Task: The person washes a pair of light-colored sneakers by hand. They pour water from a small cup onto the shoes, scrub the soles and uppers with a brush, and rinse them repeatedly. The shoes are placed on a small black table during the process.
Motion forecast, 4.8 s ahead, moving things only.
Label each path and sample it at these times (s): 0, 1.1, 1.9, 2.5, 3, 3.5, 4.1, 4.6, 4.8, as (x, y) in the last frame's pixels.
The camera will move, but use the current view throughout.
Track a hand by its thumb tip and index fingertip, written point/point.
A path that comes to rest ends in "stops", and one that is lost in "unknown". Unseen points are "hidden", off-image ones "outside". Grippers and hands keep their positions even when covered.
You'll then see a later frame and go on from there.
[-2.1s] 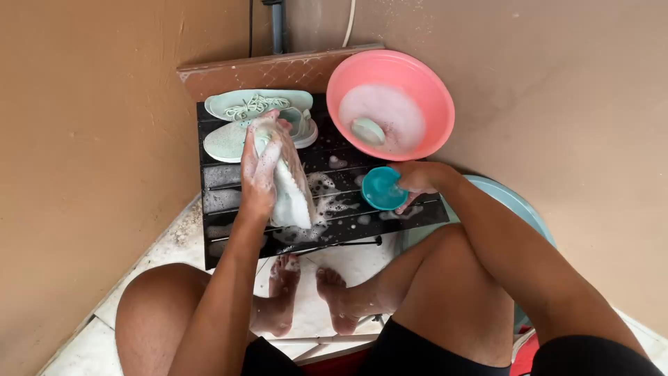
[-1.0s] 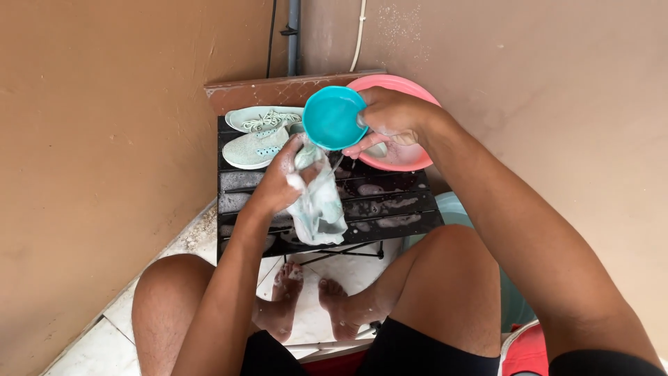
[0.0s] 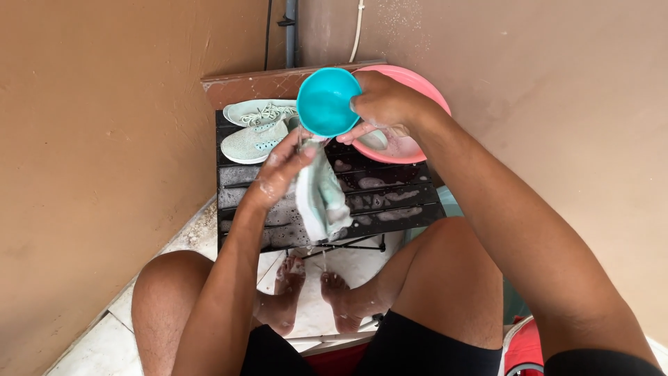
small teal plastic cup: (330, 102) (335, 101) (341, 105) (324, 115) (319, 107) (317, 122) (351, 118) (343, 168) (354, 159)
mint green sneaker: (320, 191) (316, 182) (324, 193) (324, 187) (323, 185) (321, 187) (316, 192) (324, 207) (326, 210)
left hand: (314, 143)/(323, 137) (317, 155)/(319, 139) (330, 157)/(320, 148) (312, 148)/(307, 135) (307, 145)/(314, 138) (323, 148)/(317, 140) (307, 147)/(296, 150) (318, 167)/(316, 154) (324, 158)/(328, 145)
right hand: (351, 107)/(333, 86) (356, 109)/(325, 81) (364, 111)/(334, 92) (354, 119)/(347, 86) (356, 114)/(327, 71) (345, 122)/(305, 99) (381, 130)/(368, 83) (361, 169)/(359, 142) (369, 163)/(365, 137)

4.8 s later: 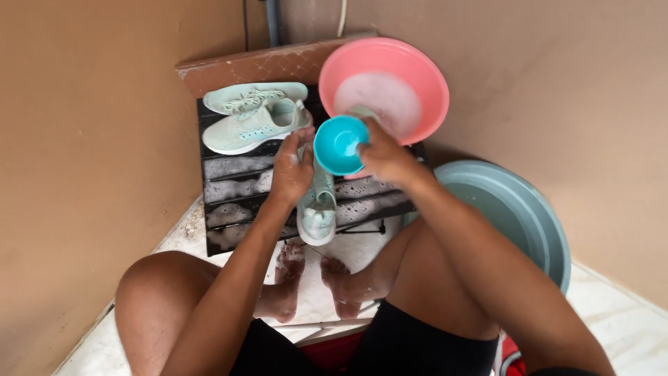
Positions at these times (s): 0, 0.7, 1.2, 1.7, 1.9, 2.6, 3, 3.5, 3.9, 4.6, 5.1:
small teal plastic cup: (341, 145) (446, 209) (430, 221) (463, 174) (432, 152) (335, 130) (341, 131) (346, 126) (350, 130) (350, 92) (359, 93)
mint green sneaker: (317, 198) (312, 184) (312, 184) (312, 184) (312, 184) (318, 178) (312, 181) (316, 197) (319, 198) (317, 167) (324, 150)
left hand: (311, 145)/(314, 131) (440, 200)/(444, 183) (439, 196)/(443, 183) (370, 171)/(378, 166) (318, 205)/(316, 175) (327, 176)/(309, 152) (314, 178)/(321, 147) (326, 204)/(317, 146) (326, 168)/(308, 149) (316, 123)/(312, 112) (332, 150)/(341, 112)
right hand: (357, 149)/(353, 120) (458, 220)/(465, 198) (430, 228)/(430, 217) (475, 188)/(469, 171) (446, 164)/(437, 151) (351, 139)/(353, 119) (354, 138)/(356, 116) (358, 129)/(362, 110) (364, 131)/(366, 114) (367, 110)/(368, 75) (376, 112)/(377, 72)

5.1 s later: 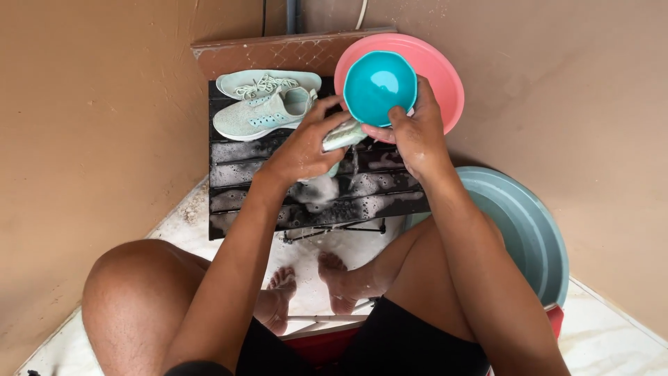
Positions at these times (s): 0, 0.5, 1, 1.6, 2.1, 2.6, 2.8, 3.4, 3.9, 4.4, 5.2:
small teal plastic cup: (380, 89) (366, 86) (331, 96) (377, 112) (387, 122) (385, 123) (387, 123) (468, 151) (460, 218) (428, 224) (417, 155)
mint green sneaker: (339, 144) (327, 157) (328, 168) (334, 147) (325, 138) (325, 137) (324, 135) (322, 178) (333, 171) (333, 171) (319, 178)
left hand: (347, 145)/(359, 107) (303, 96)/(315, 100) (297, 96)/(321, 102) (361, 152)/(363, 131) (373, 172)/(373, 141) (377, 172)/(374, 138) (377, 171)/(374, 138) (289, 125)/(291, 132) (429, 203)/(441, 190) (439, 213)/(452, 190) (333, 187)/(318, 177)
right hand: (395, 109)/(400, 70) (384, 107)/(388, 61) (362, 120)/(343, 64) (401, 118)/(429, 85) (402, 135)/(440, 95) (399, 139)/(434, 98) (400, 140)/(436, 101) (475, 162)/(470, 144) (466, 231)/(480, 205) (428, 233)/(428, 234) (430, 164)/(421, 152)

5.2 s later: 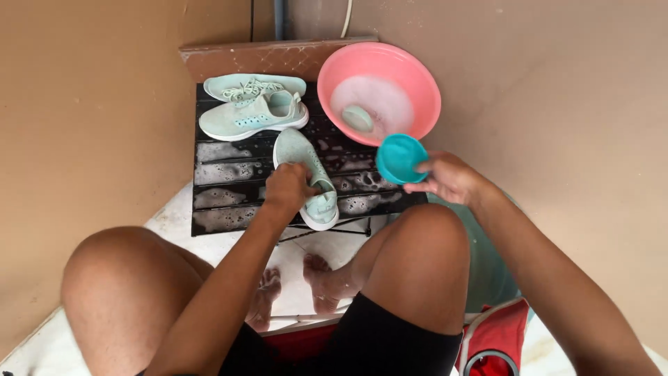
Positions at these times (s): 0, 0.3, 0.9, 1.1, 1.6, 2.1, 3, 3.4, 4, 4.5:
small teal plastic cup: (402, 159) (355, 166) (353, 171) (350, 170) (336, 168) (336, 169) (307, 131) (314, 157) (324, 165) (347, 171)
mint green sneaker: (307, 179) (306, 179) (307, 180) (306, 182) (303, 183) (297, 179) (301, 188) (300, 185) (282, 146) (273, 144)
left hand: (321, 189)/(307, 179) (311, 172)/(312, 162) (317, 189)/(312, 179) (308, 178)/(310, 167) (312, 194)/(304, 169) (331, 235)/(327, 209) (323, 191)/(310, 154) (301, 181)/(273, 146) (281, 123)/(281, 131) (250, 135)/(292, 108)
right hand: (414, 167)/(406, 156) (368, 170)/(366, 155) (367, 172)/(363, 162) (364, 169)/(362, 159) (354, 164)/(343, 146) (353, 163)/(341, 145) (326, 145)/(319, 104) (328, 150)/(328, 134) (330, 156)/(330, 139) (342, 156)/(320, 147)

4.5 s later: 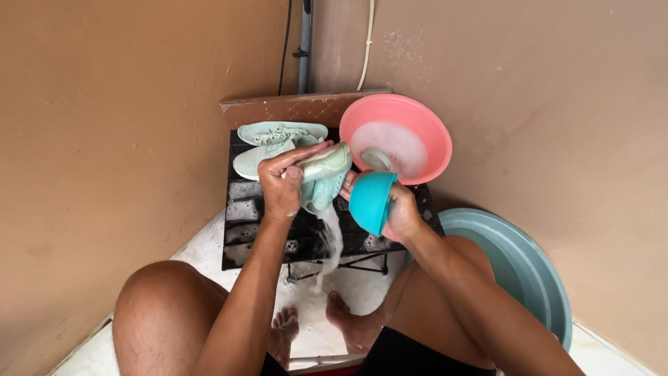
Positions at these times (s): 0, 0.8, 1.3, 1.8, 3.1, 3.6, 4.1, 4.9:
small teal plastic cup: (373, 202) (347, 215) (333, 213) (347, 205) (338, 183) (331, 194) (459, 187) (453, 244)
mint green sneaker: (322, 173) (342, 193) (332, 191) (337, 189) (317, 212) (312, 221) (312, 214) (312, 214)
left hand: (297, 168)/(327, 146) (310, 176)/(339, 180) (293, 173)/(328, 177) (300, 174)/(331, 176) (301, 167)/(304, 185) (304, 174)/(307, 172) (409, 196)/(408, 184) (450, 241)/(446, 230)
right hand: (368, 188)/(347, 180) (386, 185)/(378, 187) (388, 188)/(378, 192) (385, 187)/(379, 187) (351, 187)/(358, 189) (345, 195)/(348, 189) (448, 191)/(437, 182) (426, 267)/(424, 265)

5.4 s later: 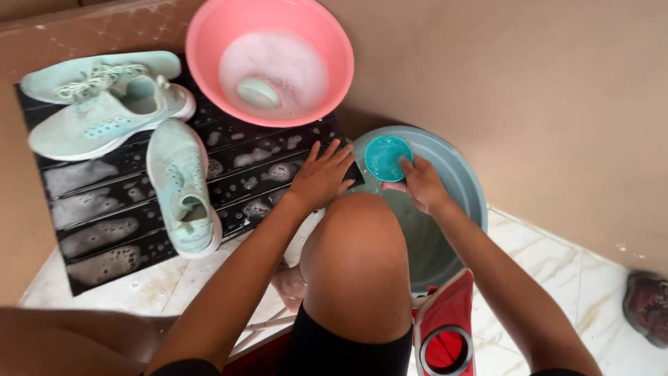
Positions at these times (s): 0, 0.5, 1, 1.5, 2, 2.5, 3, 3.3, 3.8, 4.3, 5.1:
small teal plastic cup: (388, 158) (297, 165) (181, 243) stops
mint green sneaker: (183, 187) (183, 187) (200, 185) (184, 185) (110, 130) (158, 219) (187, 229) (204, 229) (218, 215) (150, 121) (179, 185)
left hand: (353, 183)/(353, 156) (215, 180)/(213, 171) (219, 201)/(169, 166) (187, 193)/(167, 178) (116, 184)/(65, 127) (111, 182)/(60, 179) (136, 190)/(85, 158) (153, 179)/(113, 156) (176, 185)/(134, 156) (110, 182)/(110, 147) (89, 137)/(90, 112)
right hand: (404, 157)/(401, 152) (331, 141)/(325, 144) (238, 179)/(254, 170) (196, 195)/(188, 175) (146, 173)/(151, 118) (105, 163)/(108, 146) (194, 129)/(180, 104) (195, 145)/(188, 117) (186, 169)/(188, 134) (138, 203)/(160, 157) (184, 183)/(199, 174)

